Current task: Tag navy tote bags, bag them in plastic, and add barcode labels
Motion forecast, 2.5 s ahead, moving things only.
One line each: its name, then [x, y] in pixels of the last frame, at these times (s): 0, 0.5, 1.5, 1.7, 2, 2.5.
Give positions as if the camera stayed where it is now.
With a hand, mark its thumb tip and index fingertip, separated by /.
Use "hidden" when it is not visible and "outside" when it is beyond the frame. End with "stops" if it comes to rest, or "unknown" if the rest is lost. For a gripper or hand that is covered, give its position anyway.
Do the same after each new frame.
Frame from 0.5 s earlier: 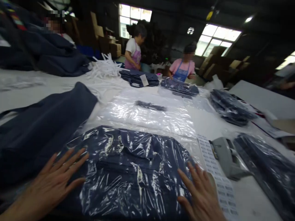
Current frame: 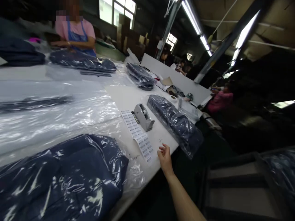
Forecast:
navy tote bag in clear plastic: [60, 184] [60, 184] [60, 184] [60, 184] outside outside
white barcode label sheet: [137, 135] [141, 137] [140, 137] [141, 141] [133, 136] [133, 136]
small barcode sticker: hidden hidden hidden [150, 145] [30, 187] outside
right hand: [159, 151]/[161, 145] [154, 140]/[157, 132] [156, 156]/[155, 157] [151, 146]/[151, 145] [25, 185]/[46, 182] outside

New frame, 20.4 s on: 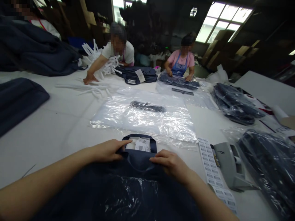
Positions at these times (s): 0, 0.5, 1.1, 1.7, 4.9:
navy tote bag with hang tag: [124, 190] [130, 179] [125, 187] [124, 191] [132, 185]
left hand: [120, 156]/[132, 143] [126, 140]/[130, 127] [128, 134]/[131, 126] [110, 176]/[118, 173] unknown
right hand: [161, 160]/[149, 160] [158, 140]/[158, 129] [159, 141]/[162, 128] [146, 199]/[142, 179] [167, 157]/[164, 150]

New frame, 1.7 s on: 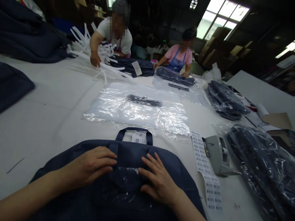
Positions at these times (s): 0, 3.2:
navy tote bag with hang tag: [122, 181] [129, 176]
right hand: [143, 187]/[139, 169] [163, 149]/[160, 143]

